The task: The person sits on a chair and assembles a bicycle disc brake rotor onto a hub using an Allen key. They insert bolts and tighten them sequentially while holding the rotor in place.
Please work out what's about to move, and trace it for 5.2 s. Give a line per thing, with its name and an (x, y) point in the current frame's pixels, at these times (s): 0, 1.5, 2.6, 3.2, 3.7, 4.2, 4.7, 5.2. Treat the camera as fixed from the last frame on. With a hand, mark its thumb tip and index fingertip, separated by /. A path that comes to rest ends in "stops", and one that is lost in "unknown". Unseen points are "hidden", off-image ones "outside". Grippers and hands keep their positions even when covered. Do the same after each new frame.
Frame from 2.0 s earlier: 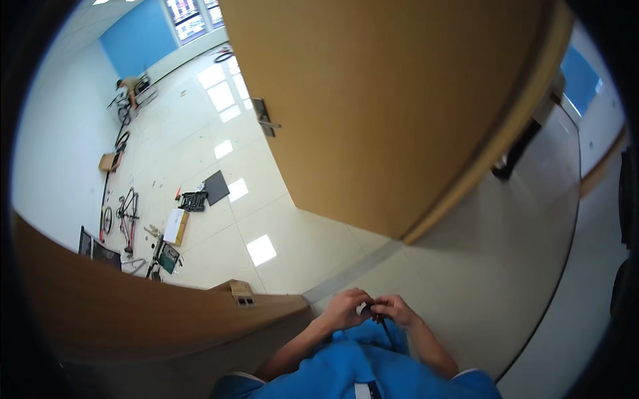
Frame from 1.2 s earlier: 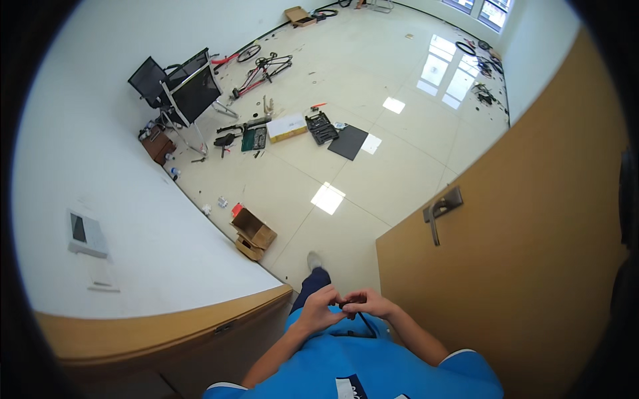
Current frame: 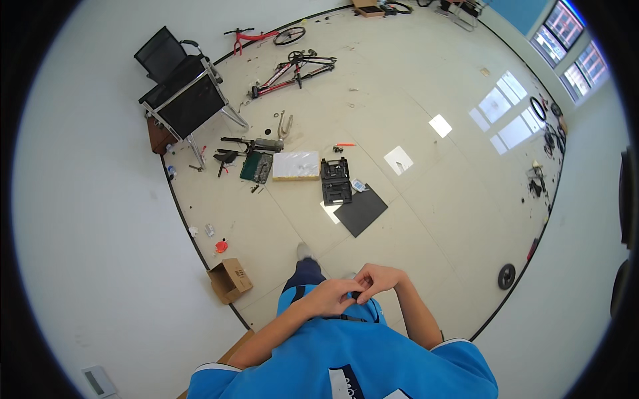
left hand: (352, 302)/(364, 293) (337, 29)/(335, 28) (229, 12)/(225, 16) (203, 20)/(200, 23) (180, 44)/(179, 47) (189, 73)/(188, 75) (205, 90)/(205, 91) (212, 117)/(216, 117)
right hand: (358, 301)/(352, 296) (335, 35)/(333, 42) (229, 18)/(230, 19) (206, 24)/(205, 25) (183, 47)/(184, 48) (188, 75)/(187, 78) (196, 87)/(196, 89) (195, 87)/(196, 89)

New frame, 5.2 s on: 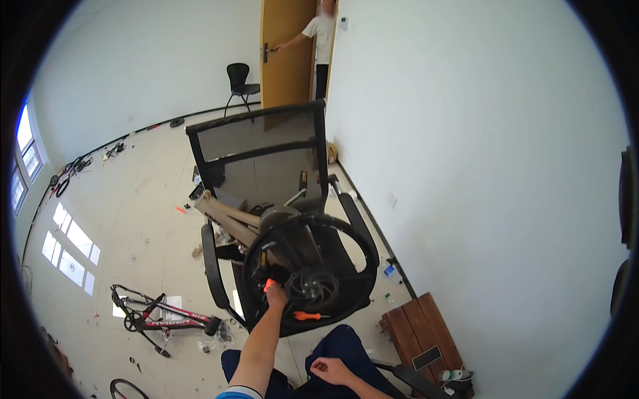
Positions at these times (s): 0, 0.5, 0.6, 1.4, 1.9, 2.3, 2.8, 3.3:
black L-shaped Allen key: hidden hidden (312, 356) (320, 300) (317, 299) (319, 299) (321, 299) (332, 300)
left hand: (288, 286)/(282, 287) (288, 350)/(290, 351) (310, 365)/(312, 364) (320, 310)/(323, 313) (313, 306)/(315, 310) (330, 302)/(337, 300) (322, 305)/(326, 310) (323, 307)/(322, 300)
right hand: (313, 369)/(314, 366) (314, 355)/(310, 358) (318, 345)/(311, 348) (321, 284)/(320, 285) (321, 282)/(322, 286) (318, 281)/(324, 284) (318, 281)/(324, 286) (341, 292)/(342, 294)

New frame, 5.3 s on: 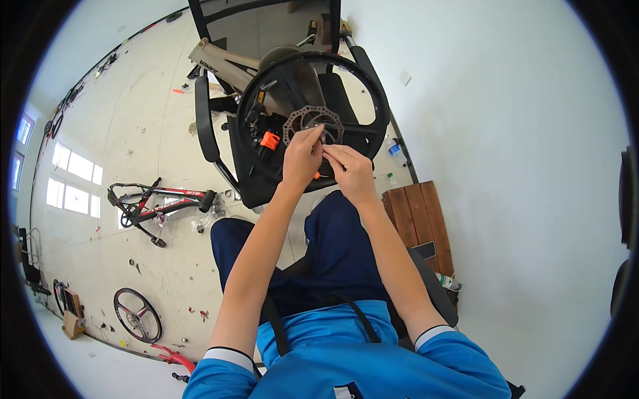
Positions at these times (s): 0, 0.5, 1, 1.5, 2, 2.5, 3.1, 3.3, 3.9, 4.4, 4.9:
left hand: (317, 140)/(320, 130) (317, 144)/(319, 134) (314, 167)/(322, 154) (311, 151)/(310, 145) (313, 155)/(311, 136) (317, 151)/(313, 145) (314, 152)/(311, 140) (321, 153)/(315, 143) (320, 151)/(313, 137) (319, 152)/(318, 137) (309, 152)/(306, 140)
right hand: (327, 155)/(326, 146) (322, 150)/(321, 143) (320, 157)/(314, 145) (314, 147)/(317, 138) (319, 139)/(315, 134) (313, 143)/(314, 133) (317, 138)/(315, 133) (314, 140)/(317, 136) (316, 140)/(318, 135) (314, 144)/(314, 136) (309, 137)/(316, 140)

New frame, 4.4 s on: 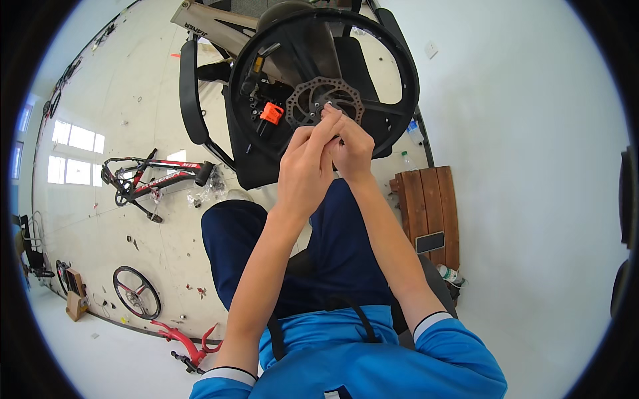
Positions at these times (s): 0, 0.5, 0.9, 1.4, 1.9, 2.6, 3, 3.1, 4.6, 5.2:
black L-shaped Allen key: (328, 129) (324, 128) (330, 125) (333, 127) (321, 132) (321, 134) (322, 134) (314, 152) (310, 144) (323, 144)
left hand: (334, 140)/(334, 121) (321, 139)/(318, 123) (328, 154)/(338, 142) (323, 164)/(341, 144) (320, 157)/(334, 143) (306, 170)/(304, 167) (308, 172)/(316, 164) (306, 183)/(316, 173) (308, 158)/(303, 148) (302, 138)/(297, 137)
right hand: (327, 124)/(328, 115) (322, 115)/(331, 121) (330, 126)/(326, 113) (331, 124)/(332, 115) (318, 128)/(318, 117) (318, 128)/(322, 125) (316, 129)/(322, 129) (310, 139)/(315, 138) (308, 135)/(312, 131) (309, 129)/(312, 129)

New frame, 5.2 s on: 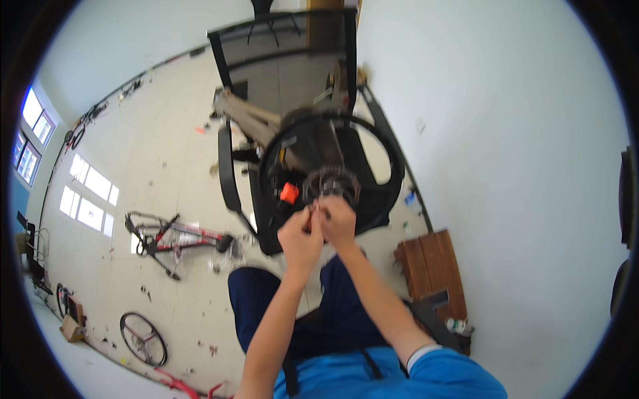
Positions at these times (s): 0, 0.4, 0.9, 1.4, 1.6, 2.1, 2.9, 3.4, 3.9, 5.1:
black L-shaped Allen key: (331, 218) (338, 218) (339, 208) hidden hidden hidden (325, 217) (327, 210) (337, 198) (343, 182)
left hand: (315, 213)/(312, 212) (333, 200)/(329, 196) (333, 190)/(329, 191) (343, 187)/(341, 189) (341, 183)/(339, 185) (333, 178)/(319, 183) (322, 193)/(319, 194) (317, 193)/(315, 193) (320, 190)/(323, 193) (322, 188)/(322, 190)
right hand: (320, 207)/(322, 207) (335, 222)/(338, 220) (336, 213)/(337, 211) (348, 205)/(348, 204) (357, 197)/(361, 200) (355, 172)/(357, 168) (322, 218)/(320, 218) (333, 215)/(333, 214) (346, 200)/(346, 197) (348, 180)/(353, 172)

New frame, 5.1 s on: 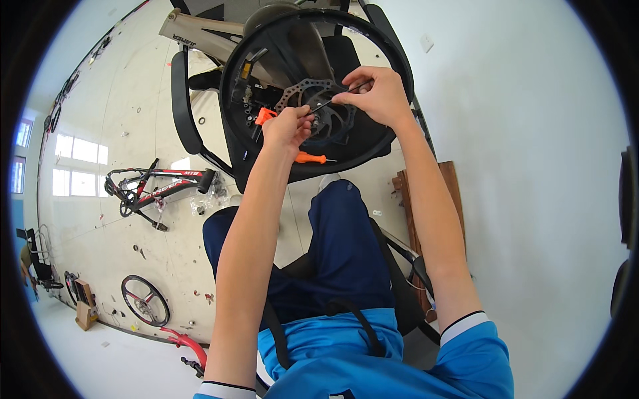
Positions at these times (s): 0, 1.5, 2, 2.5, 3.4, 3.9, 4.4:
black L-shaped Allen key: (333, 100) (305, 119) (326, 114) (335, 115) (292, 129) (302, 137) (287, 160)
left hand: (306, 107)/(307, 110) (299, 123)/(307, 118) (305, 133)/(303, 125) (310, 130)/(309, 122) (317, 124)/(313, 126) (314, 132)/(318, 134) (298, 161)/(298, 161)
right hand: (340, 96)/(347, 87) (270, 143)/(270, 142) (331, 100)/(324, 102) (353, 95)/(346, 96) (261, 149)/(262, 145) (274, 165)/(280, 161) (282, 150)/(280, 146)

